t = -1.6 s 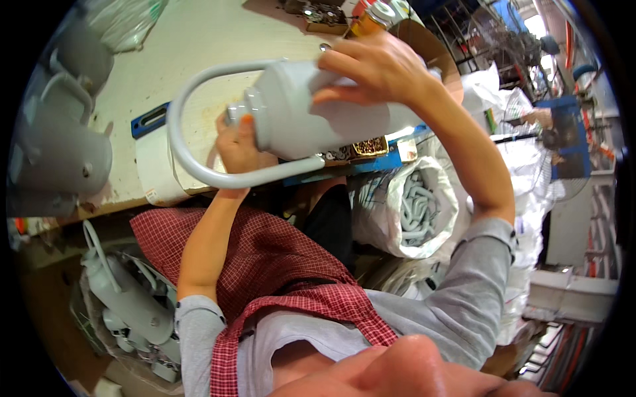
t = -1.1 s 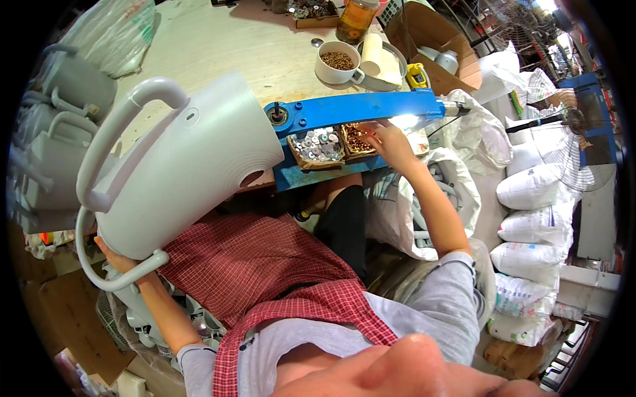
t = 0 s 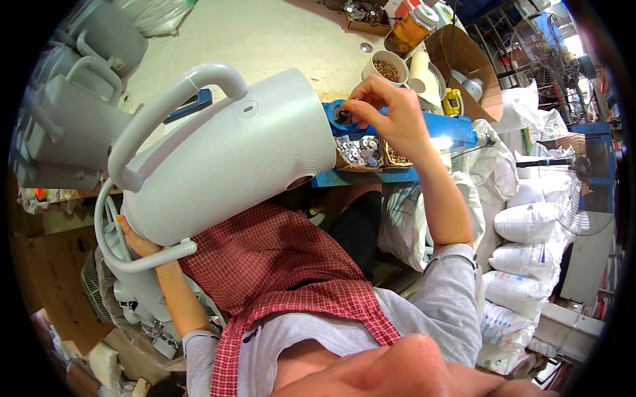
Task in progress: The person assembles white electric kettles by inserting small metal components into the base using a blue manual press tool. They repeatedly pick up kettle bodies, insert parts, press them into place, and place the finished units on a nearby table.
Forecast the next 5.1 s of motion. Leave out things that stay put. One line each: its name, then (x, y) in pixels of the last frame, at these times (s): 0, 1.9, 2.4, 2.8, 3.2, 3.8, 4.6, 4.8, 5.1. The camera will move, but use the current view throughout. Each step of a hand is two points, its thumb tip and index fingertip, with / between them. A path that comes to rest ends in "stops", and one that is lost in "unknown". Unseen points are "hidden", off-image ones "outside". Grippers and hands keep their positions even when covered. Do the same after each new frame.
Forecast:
white kettle body with handles: (229, 159) (287, 135) (289, 144) (281, 140) (280, 141) (250, 134) (243, 146) (200, 190) (235, 216)
round grey kettle base cap: hidden hidden hidden hidden hidden hidden (459, 302) (477, 264) (353, 189)
left hand: (118, 219)/(131, 196) (151, 169)/(177, 158) (159, 165)/(186, 168) (149, 158)/(176, 161) (150, 160)/(177, 160) (158, 146)/(174, 142) (110, 209)/(130, 186) (107, 259)/(119, 233) (133, 259)/(143, 236)
right hand: (347, 106)/(357, 103) (394, 141)/(398, 137) (403, 133)/(419, 112) (361, 89)/(353, 58) (360, 101)/(357, 75) (320, 98)/(322, 70) (482, 305)/(479, 307) (502, 251)/(499, 243) (344, 239)/(377, 192)

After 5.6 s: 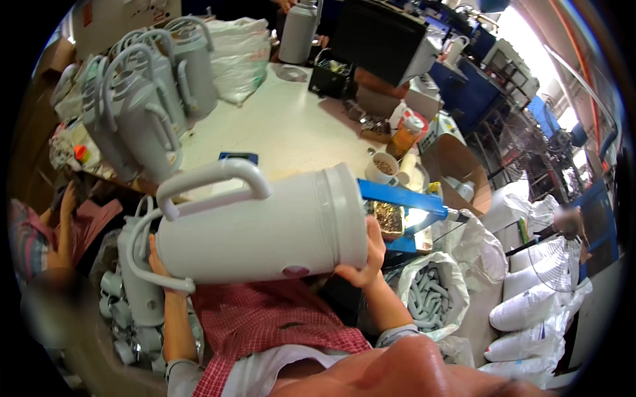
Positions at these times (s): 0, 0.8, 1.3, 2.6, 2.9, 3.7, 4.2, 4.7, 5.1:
white kettle body with handles: (256, 226) (224, 255) (204, 326) (194, 304) (197, 301) (195, 94) stops
white kettle body with carry handle: (298, 33) (298, 33) (298, 33) (298, 33) (298, 33) (298, 33) (298, 33) (287, 105) (285, 267)
round grey kettle base cap: (348, 218) (307, 231) (284, 286) (286, 316) (290, 315) (208, 154) (206, 138) stops
barcode sticker: hidden hidden hidden (258, 312) (259, 312) (218, 143) (210, 131) stops
left hand: (151, 238)/(168, 230) (126, 281)/(142, 267) (118, 352)/(122, 334) (118, 260)/(132, 263) (120, 257)/(132, 262) (131, 155)/(134, 152) (206, 231)/(200, 224) (172, 196)/(173, 191) (249, 197)/(264, 197)
right hand: (331, 267)/(347, 220) (335, 216)/(309, 179) (255, 263)/(254, 266) (243, 306)/(230, 294) (247, 309)/(229, 293) (222, 102)/(226, 102) (231, 79)/(240, 63) (326, 42)/(325, 26) (341, 216)/(344, 201)

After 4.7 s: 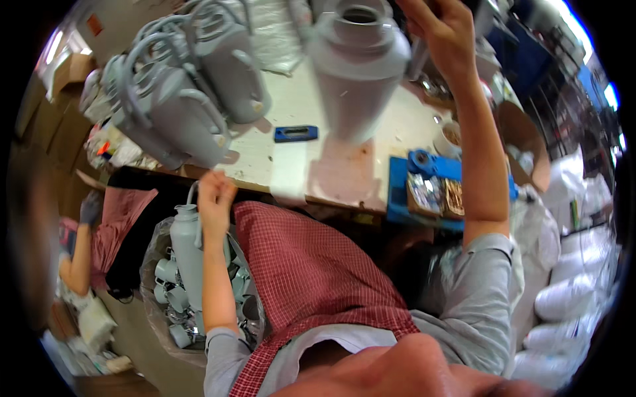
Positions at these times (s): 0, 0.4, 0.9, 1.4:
white kettle body with carry handle: (356, 74) (332, 257) (333, 253) (346, 245)
left hand: (224, 185)/(224, 179) (318, 187)/(333, 180) (322, 178)/(332, 175) (307, 184)/(314, 178)
right hand: outside (418, 198)/(421, 180) (463, 195)/(464, 194) (472, 190)/(473, 183)

